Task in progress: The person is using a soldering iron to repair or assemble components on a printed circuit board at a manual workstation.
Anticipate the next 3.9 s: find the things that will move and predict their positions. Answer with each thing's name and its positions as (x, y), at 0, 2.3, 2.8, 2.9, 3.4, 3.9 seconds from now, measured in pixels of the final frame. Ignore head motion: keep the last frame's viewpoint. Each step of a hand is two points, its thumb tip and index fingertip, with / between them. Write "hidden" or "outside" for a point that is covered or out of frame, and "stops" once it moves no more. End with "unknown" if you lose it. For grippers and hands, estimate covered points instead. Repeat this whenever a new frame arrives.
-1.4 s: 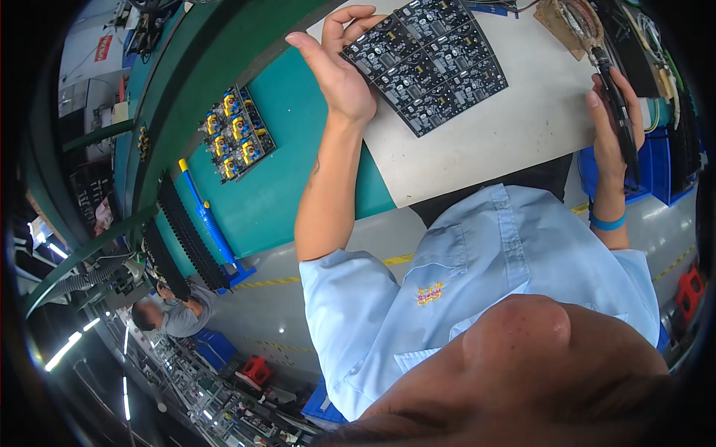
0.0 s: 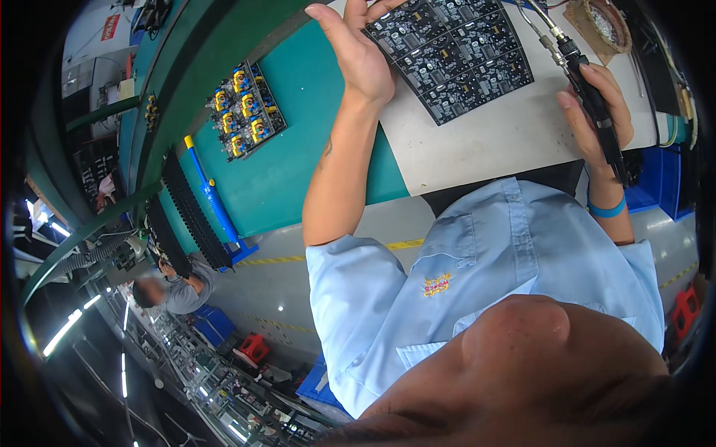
black circuit board panel: (450, 54) (446, 51) (446, 51) (447, 52) (446, 52) (417, 47)
left hand: (303, 9)/outside (300, 12)/outside (300, 13)/outside (301, 13)/outside (304, 8)/outside (287, 13)/outside

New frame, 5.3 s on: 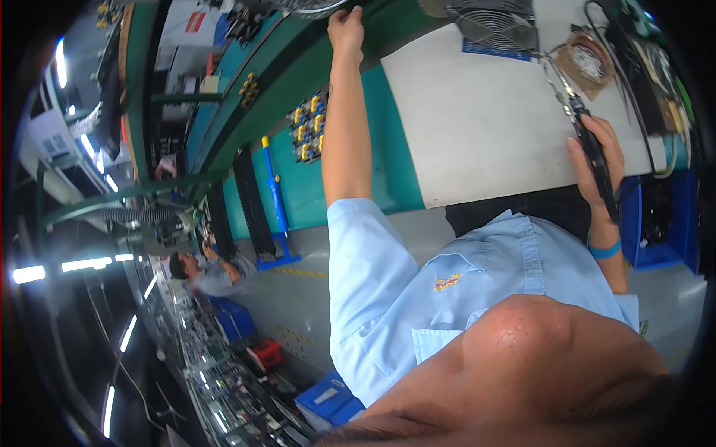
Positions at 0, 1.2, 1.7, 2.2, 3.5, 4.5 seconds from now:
black circuit board panel: (248, 89) (253, 81) (267, 77) (249, 71) (420, 87) (447, 91)
black soldering iron with feed tube: (587, 143) (616, 150) (592, 142) (591, 146) (597, 143) (597, 149)
left hand: (365, 6)/(360, 14) (278, 78)/(263, 75) (280, 82)/(272, 85) (224, 74)/(227, 72) (406, 73)/(388, 58) (442, 98)/(402, 88)
right hand: (570, 142)/(580, 117) (593, 149)/(602, 125) (578, 142)/(591, 116) (571, 147)/(585, 122) (578, 145)/(589, 119) (576, 144)/(589, 118)

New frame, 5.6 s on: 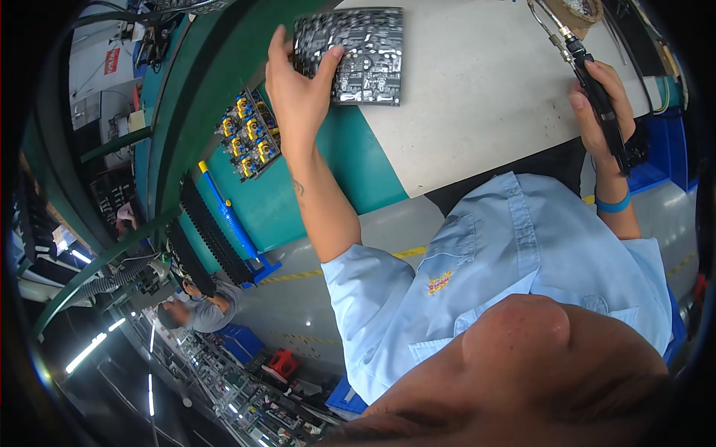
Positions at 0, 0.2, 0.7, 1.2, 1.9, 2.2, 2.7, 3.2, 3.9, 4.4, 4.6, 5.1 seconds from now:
black circuit board panel: (350, 56) (377, 49) (379, 43) (381, 45) (380, 46) (381, 46) (384, 47) (385, 48) (386, 48) (395, 46) stops
black soldering iron with feed tube: (594, 93) (595, 92) (593, 93) (552, 96) (554, 95) (553, 94) (554, 95) (535, 115) (532, 114) (610, 73) (605, 85) (544, 104)
left hand: (344, 46)/(291, 39) (345, 49)/(285, 34) (310, 39)/(317, 30) (289, 39)/(309, 23) (290, 41)/(306, 25) (290, 42)/(306, 26) (293, 42)/(310, 25) (294, 42)/(312, 25) (294, 41)/(312, 25) (300, 39)/(318, 21) stops
right hand: (569, 94)/(582, 61) (570, 95)/(584, 61) (569, 98)/(578, 64) (530, 110)/(531, 67) (527, 106)/(530, 67) (527, 103)/(530, 65) (528, 109)/(532, 69) (524, 121)/(513, 95) (522, 120)/(508, 98) (581, 78)/(593, 45) (576, 75)/(590, 43) (530, 113)/(522, 83)

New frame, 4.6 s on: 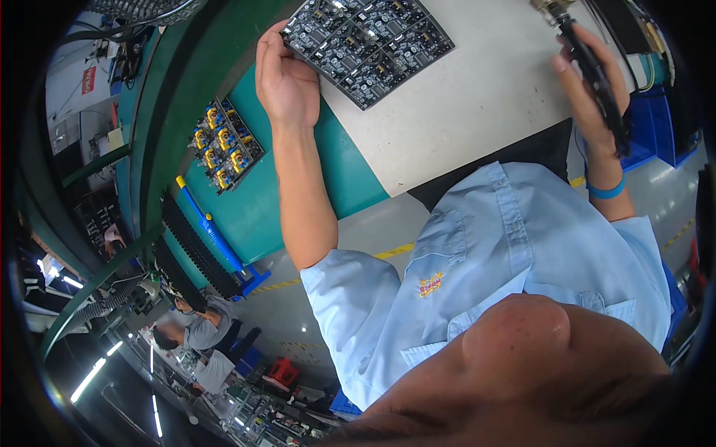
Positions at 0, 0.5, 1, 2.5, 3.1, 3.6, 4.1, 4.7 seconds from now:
black soldering iron with feed tube: (587, 65) (525, 89) (523, 91) (535, 88) (558, 77) (536, 85) (540, 67) (519, 58)
right hand: (556, 57)/(569, 23) (510, 99)/(500, 68) (509, 102)/(497, 72) (518, 98)/(512, 64) (541, 79)/(550, 39) (519, 95)/(516, 59) (518, 79)/(516, 38) (504, 70)/(496, 33)

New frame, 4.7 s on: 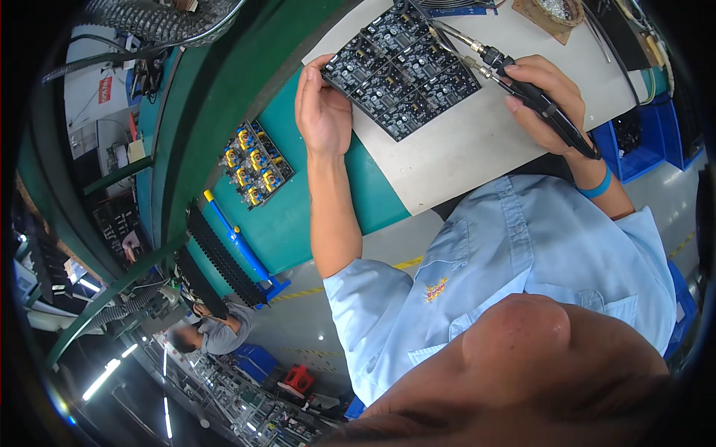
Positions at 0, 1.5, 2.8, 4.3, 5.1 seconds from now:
black soldering iron with feed tube: (525, 89) (511, 87) (522, 87) (524, 78) (595, 103)
left hand: (308, 72)/(332, 55) (311, 67)/(333, 53) (322, 66)/(344, 52) (322, 65)/(345, 51) (338, 71)/(344, 67)
right hand: (511, 99)/(504, 69) (496, 96)/(480, 64) (503, 92)/(489, 61) (506, 86)/(490, 51) (572, 105)/(584, 72)

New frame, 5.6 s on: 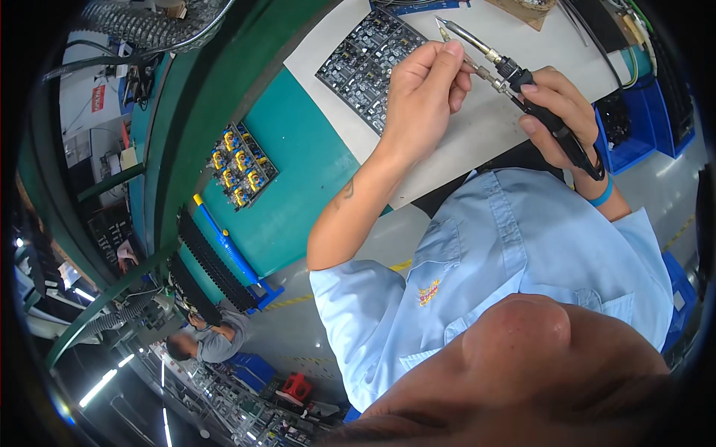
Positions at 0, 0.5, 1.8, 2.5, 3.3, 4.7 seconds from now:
black soldering iron with feed tube: (538, 105) (537, 106) (535, 73) (544, 76) (538, 80) (537, 78)
left hand: (455, 46)/(473, 69) (450, 43)/(468, 71) (331, 63)/(333, 57) (324, 63)/(331, 57) (318, 64)/(328, 60) (310, 61)/(318, 57)
right hand: (522, 119)/(520, 88) (522, 116)/(518, 89) (517, 84)/(518, 49) (525, 85)/(523, 54) (520, 86)/(517, 56) (518, 86)/(515, 56)

